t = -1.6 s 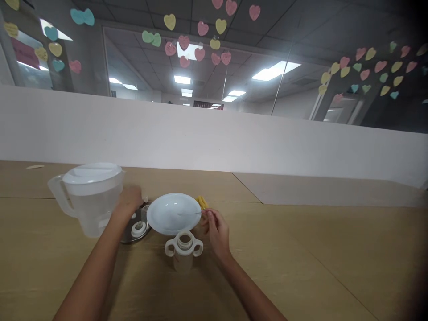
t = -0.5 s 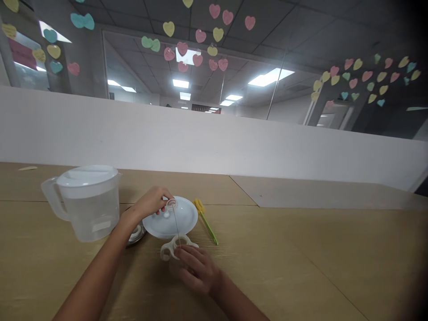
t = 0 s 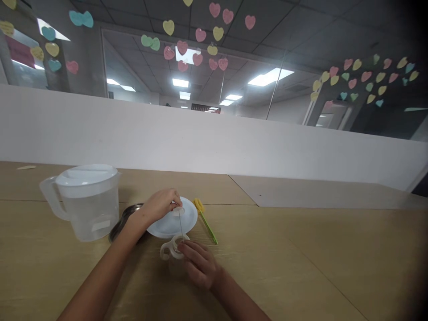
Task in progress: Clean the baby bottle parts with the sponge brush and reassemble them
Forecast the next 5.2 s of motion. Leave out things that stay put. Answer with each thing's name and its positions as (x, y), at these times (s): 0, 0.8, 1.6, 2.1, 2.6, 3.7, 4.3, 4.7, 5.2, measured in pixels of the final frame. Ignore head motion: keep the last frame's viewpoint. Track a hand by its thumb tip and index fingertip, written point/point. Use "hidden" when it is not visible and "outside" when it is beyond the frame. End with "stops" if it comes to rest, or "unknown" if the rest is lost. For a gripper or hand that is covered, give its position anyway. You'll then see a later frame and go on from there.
thin wire straw brush: (181, 226) (187, 227) (191, 225) (188, 224) (185, 223) (195, 217) (188, 220) (185, 219) (182, 216)
clear bottle straw with disc: (178, 210) (185, 221) (187, 219) (183, 215) (177, 210) (169, 221) (185, 198) (196, 221) (181, 246)
left hand: (176, 204)/(181, 209) (184, 221)/(182, 229) (187, 216)/(190, 220) (180, 211)/(184, 213) (174, 206)/(176, 207) (168, 219)/(172, 219) (183, 203)/(186, 208) (189, 228)/(194, 237) (144, 216)/(149, 213)
right hand: (183, 263)/(182, 270) (196, 253)/(189, 248) (197, 233)/(191, 227) (194, 239)/(187, 231) (194, 238)/(185, 231) (204, 225)/(199, 222) (197, 224)/(192, 224) (196, 225)/(191, 225) (197, 225)/(192, 221)

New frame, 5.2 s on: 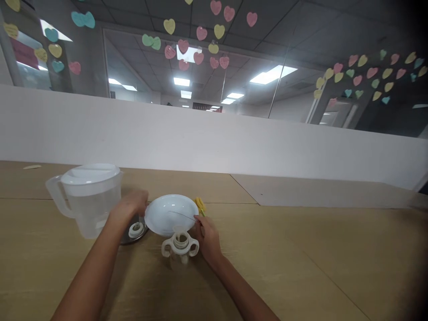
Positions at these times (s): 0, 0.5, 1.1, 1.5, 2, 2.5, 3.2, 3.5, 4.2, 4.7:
thin wire straw brush: (183, 214) (181, 217) hidden hidden hidden (174, 215) stops
white bottle collar with nipple: (136, 230) (135, 218) (208, 232) (204, 224) (191, 226) (175, 233) stops
left hand: (146, 214)/(151, 211) (141, 214)/(140, 210) (202, 222)/(201, 226) (201, 219)/(199, 223) (178, 245)/(174, 215) (180, 249)/(171, 220) (179, 250)/(176, 233) (179, 250)/(174, 227) (173, 250)/(178, 229) (171, 250)/(178, 230)
right hand: (198, 222)/(193, 219) (202, 218)/(199, 213) (200, 234)/(204, 219) (198, 227)/(204, 212) (187, 228)/(194, 216) (180, 233)/(181, 220) (187, 239)/(188, 232) (187, 246)/(184, 238) (176, 265)/(166, 260) (170, 267)/(163, 259)

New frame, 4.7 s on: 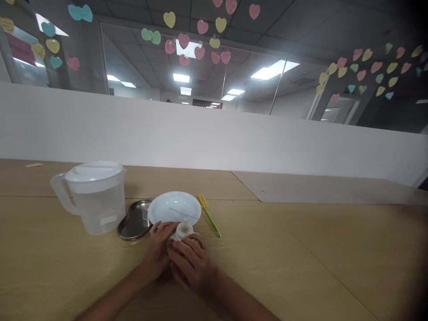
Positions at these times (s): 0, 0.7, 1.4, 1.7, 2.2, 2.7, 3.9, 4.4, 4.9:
clear dome bottle cap: (146, 216) (146, 216) (146, 216) (146, 216) (145, 216) (170, 214) (185, 227) stops
left hand: (175, 246)/(182, 227) (179, 248)/(182, 226) (179, 248)/(178, 220) (181, 250)/(178, 218) (146, 217)/(150, 207) (164, 223)/(160, 214) (179, 238)/(180, 217) (182, 246)/(180, 221) (183, 246)/(183, 230)
right hand: (176, 262)/(169, 254) (186, 260)/(175, 256) (183, 237)/(190, 220) (180, 238)/(190, 223) (182, 235)/(190, 222) (181, 240)/(195, 215) (186, 238)/(189, 222) (186, 240)/(191, 221) (185, 240)/(190, 219)

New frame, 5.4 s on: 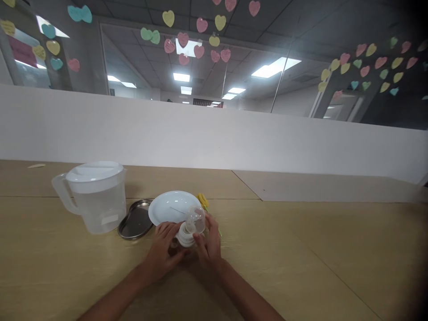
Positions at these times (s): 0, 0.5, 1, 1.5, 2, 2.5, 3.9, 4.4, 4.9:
clear bottle straw with disc: hidden hidden hidden hidden hidden hidden hidden (196, 227) (190, 211)
white bottle collar with nipple: (187, 234) (187, 234) (186, 234) (186, 234) (186, 234) (189, 233) (193, 236) (214, 224) (205, 212)
clear dome bottle cap: (196, 221) (212, 211) (196, 214) (191, 215) (171, 212) stops
right hand: (196, 233)/(204, 213) (209, 223)/(219, 207) (198, 217)/(195, 214) (196, 218)/(191, 217) (200, 215)/(192, 215) (186, 242)/(188, 224) (185, 242)/(192, 219) (201, 225)/(215, 211) (198, 214)/(202, 203)

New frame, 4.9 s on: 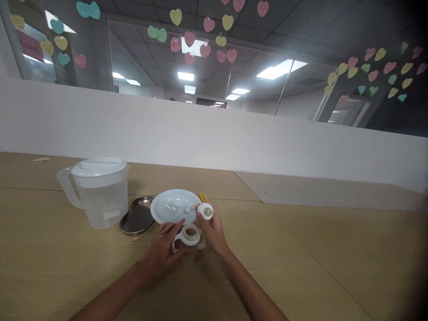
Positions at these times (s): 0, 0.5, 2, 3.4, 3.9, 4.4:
left hand: (187, 248)/(186, 220) (186, 248)/(186, 221) (180, 241)/(175, 216) (179, 242)/(182, 225) stops
right hand: (199, 213)/(203, 203) (204, 209)/(197, 204) (196, 215)/(201, 212) (198, 217)/(205, 212) unknown

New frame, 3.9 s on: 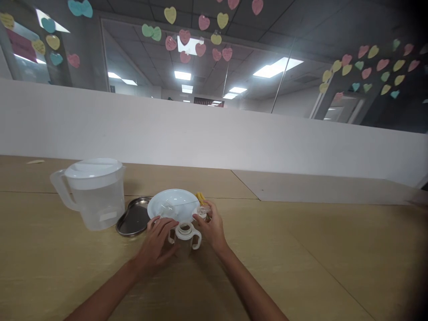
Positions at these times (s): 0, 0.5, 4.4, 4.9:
white bottle collar with nipple: (201, 213) (199, 213) (180, 217) (180, 217)
yellow sponge brush with green handle: (201, 199) (201, 199) (207, 210) (216, 208)
left hand: (176, 242)/(179, 225) (176, 243)/(179, 225) (85, 199)/(82, 203) (69, 191)/(51, 184)

